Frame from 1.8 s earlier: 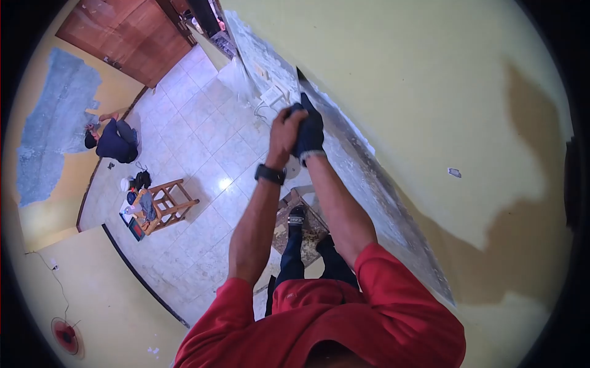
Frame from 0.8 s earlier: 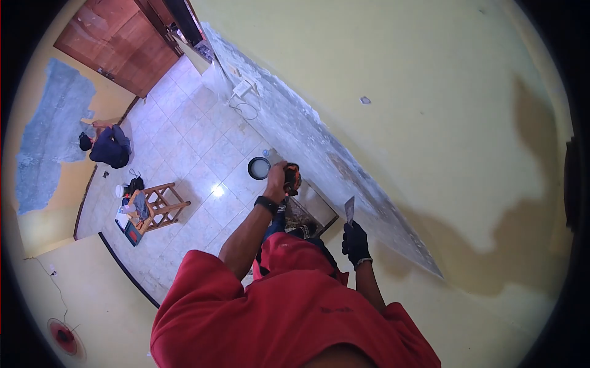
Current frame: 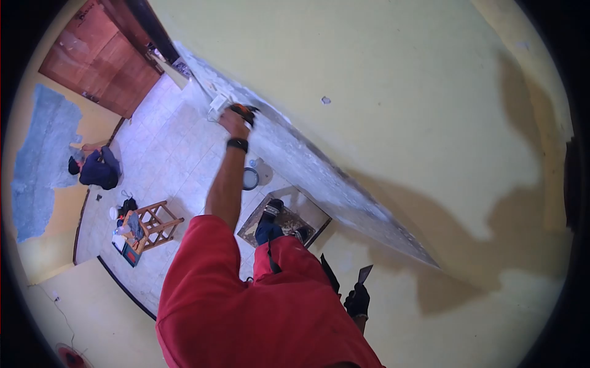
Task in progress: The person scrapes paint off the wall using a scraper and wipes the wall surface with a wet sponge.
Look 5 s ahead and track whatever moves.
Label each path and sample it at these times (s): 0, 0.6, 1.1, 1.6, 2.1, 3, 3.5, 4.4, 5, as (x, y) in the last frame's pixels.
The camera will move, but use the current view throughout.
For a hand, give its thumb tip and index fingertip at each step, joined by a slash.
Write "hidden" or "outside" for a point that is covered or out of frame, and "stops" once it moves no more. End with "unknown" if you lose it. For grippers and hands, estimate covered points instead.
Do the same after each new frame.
metal paint scraper with wooden handle: (360, 284) (359, 280) (360, 259) (362, 296) (370, 293) (399, 278) (372, 302) (377, 296) (404, 261)
black and orange wiping rag: (243, 113) (327, 159) (295, 129) (404, 228) (378, 204) (377, 204) (438, 264) (424, 260) (382, 257)
left hand: (226, 108)/(232, 106) (321, 152)/(314, 148) (287, 126)/(282, 127) (392, 226)/(388, 221) (374, 206)/(367, 203) (380, 207)/(378, 202) (434, 266)/(431, 261) (428, 249)/(427, 255) (400, 257)/(387, 253)
right hand: (359, 285)/(357, 289) (358, 281)/(357, 285) (359, 265)/(355, 264) (359, 297)/(356, 299) (367, 295)/(364, 295) (396, 282)/(392, 278) (372, 303)/(368, 299) (377, 298)/(373, 294) (404, 265)/(403, 255)

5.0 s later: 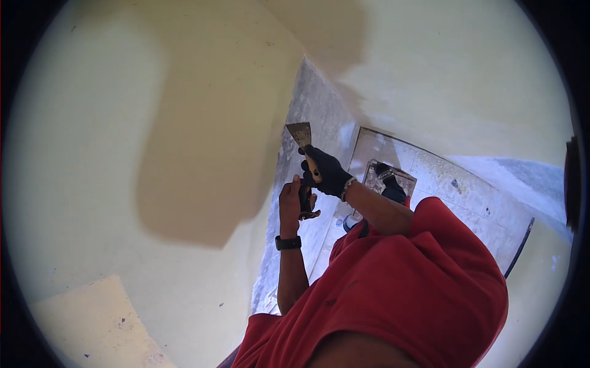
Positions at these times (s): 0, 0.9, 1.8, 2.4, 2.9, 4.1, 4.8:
metal paint scraper with wooden handle: (306, 149) (294, 154) (301, 125) (301, 111) (303, 115) (309, 103) (312, 94)
black and orange wiping rag: (306, 200) (300, 203) (309, 178) (314, 176) (318, 164) (333, 155) (334, 143)
left hand: (296, 176)/(304, 185) (312, 172)/(304, 184) (315, 148)/(313, 156) (316, 130)/(308, 147) (319, 125)/(313, 144) (320, 111)/(318, 127) (327, 101)/(325, 122)
right hand: (310, 148)/(302, 153) (293, 164)/(289, 159) (300, 137)/(294, 138) (300, 122)/(294, 125) (303, 119)/(296, 121) (309, 104)/(303, 110) (315, 90)/(308, 100)

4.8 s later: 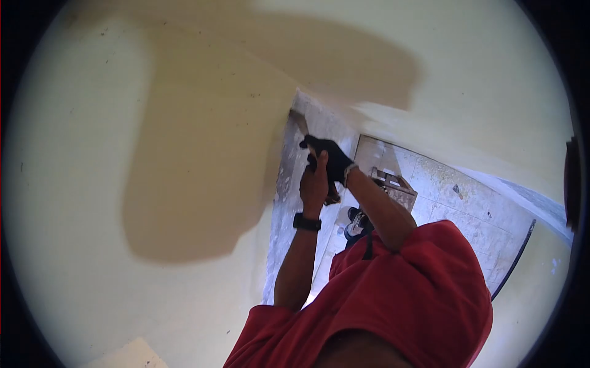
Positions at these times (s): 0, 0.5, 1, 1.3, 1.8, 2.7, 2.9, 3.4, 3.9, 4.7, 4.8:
metal paint scraper with wooden handle: (307, 138) (307, 114) (295, 183) (298, 171) (295, 183) (299, 141) (303, 155) (302, 144) (303, 116) (300, 198) (292, 217)
black and orange wiping rag: (331, 193) (329, 172) (316, 236) (314, 224) (316, 235) (326, 207) (328, 207) (324, 202) (326, 184) (317, 248) (308, 261)
left hand: (324, 150)/(322, 166) (324, 137)/(317, 159) (315, 199)/(313, 204) (314, 188)/(314, 200) (312, 195)/(311, 202) (317, 163)/(314, 178) (324, 165)/(321, 178) (317, 154)/(316, 169) (320, 135)/(318, 158) (316, 213)/(315, 211) (310, 234)/(307, 229)
right hand: (309, 135)/(302, 144) (310, 125)/(300, 133) (297, 193)/(291, 186) (300, 177)/(293, 177) (297, 191)/(291, 187) (302, 160)/(296, 157) (307, 163)/(301, 160) (302, 149)/(297, 150) (304, 133)/(298, 135) (302, 213)/(298, 204) (296, 229)/(292, 224)

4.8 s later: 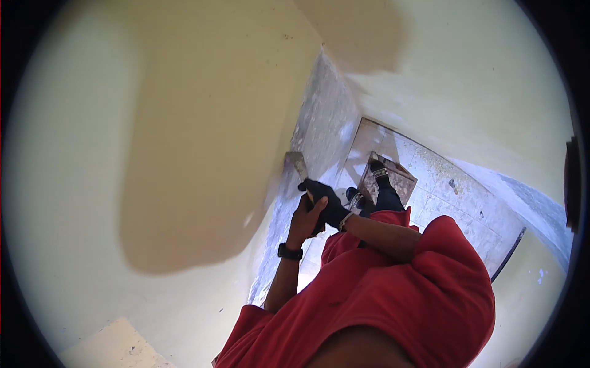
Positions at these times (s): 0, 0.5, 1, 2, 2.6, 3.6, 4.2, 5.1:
metal paint scraper with wooden handle: (304, 179) (290, 203) (290, 202) (294, 173) (297, 193) (300, 173) (300, 171) (303, 151)
black and orange wiping rag: (318, 228) (299, 244) (300, 242) (296, 234) (313, 236) (316, 220) (317, 228) (316, 203)
left hand: (324, 197)/(317, 195) (304, 225)/(298, 216) (302, 219)/(297, 213) (306, 196)/(302, 193) (310, 207)/(305, 201) (312, 192)/(309, 190) (314, 189)/(308, 187) (317, 173)/(309, 173)
right hand: (308, 192)/(303, 188) (292, 215)/(288, 213) (293, 210)/(288, 208) (294, 191)/(291, 184) (299, 202)/(295, 193) (302, 189)/(297, 181) (303, 183)/(297, 180) (303, 163)/(296, 166)

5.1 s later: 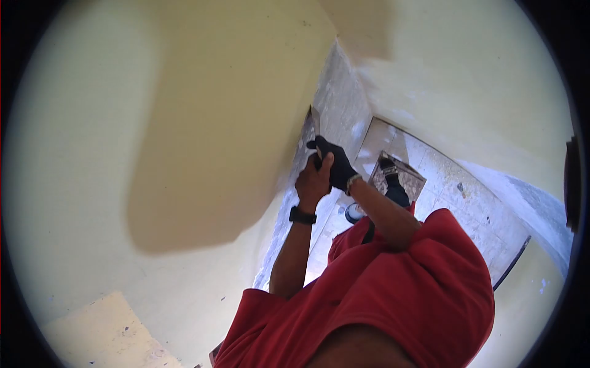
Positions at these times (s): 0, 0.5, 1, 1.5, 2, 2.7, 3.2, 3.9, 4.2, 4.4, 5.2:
metal paint scraper with wooden handle: (316, 136) (318, 142) (320, 141) (320, 138) (320, 128) (317, 131) (320, 130) (334, 86) (333, 102) (335, 104) (339, 83)
black and orange wiping rag: (327, 189) (335, 194) (343, 200) (336, 190) hidden hidden hidden (345, 160) (355, 163) (356, 157) (358, 138)
left hand: (330, 158)/(321, 159) (332, 157)/(324, 161) (338, 156)/(329, 161) (337, 156)/(326, 161) (337, 147)/(325, 153) (330, 153)/(321, 157) (336, 146)/(324, 148) (350, 104)/(339, 116) (349, 115)/(339, 126) (351, 113)/(343, 127) (359, 96)/(344, 106)
right hand: (316, 147)/(309, 151) (319, 149)/(312, 148) (324, 147)/(315, 153) (322, 147)/(313, 153) (322, 140)/(315, 142) (318, 145)/(311, 148) (323, 134)/(312, 139) (338, 93)/(325, 106) (335, 105)/(326, 119) (337, 106)/(328, 119) (343, 85)/(331, 96)

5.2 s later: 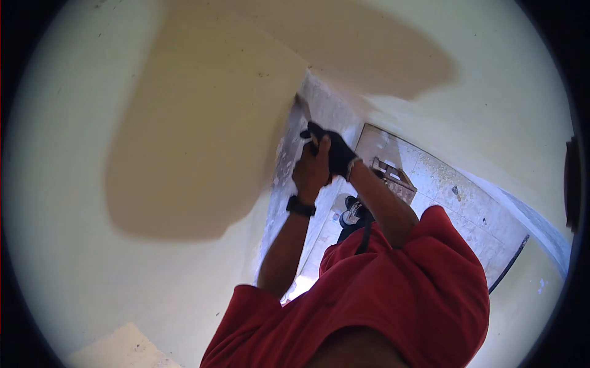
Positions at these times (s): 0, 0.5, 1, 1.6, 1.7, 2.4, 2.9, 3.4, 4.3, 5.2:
metal paint scraper with wooden handle: (309, 122) (315, 143) (290, 205) (286, 205) (286, 207) (287, 202) (290, 205) (335, 190) (402, 193) (405, 210)
black and orange wiping rag: (328, 179) (332, 200) (301, 244) (294, 242) (294, 246) (296, 246) (300, 244) (294, 196) (297, 159) (324, 78)
left hand: (327, 137)/(316, 144) (329, 160)/(320, 163) (303, 216)/(300, 221) (295, 214)/(295, 219) (294, 217)/(291, 221) (293, 215)/(293, 218) (296, 214)/(296, 215) (307, 210)/(306, 201) (292, 160)/(294, 149) (309, 90)/(314, 82)
right hand: (312, 124)/(302, 135) (318, 148)/(309, 157) (294, 209)/(289, 216) (288, 210)/(285, 220) (286, 213)/(285, 219) (286, 212)/(287, 216) (291, 212)/(290, 213) (336, 194)/(327, 201) (402, 196)/(392, 200) (401, 217)/(398, 214)

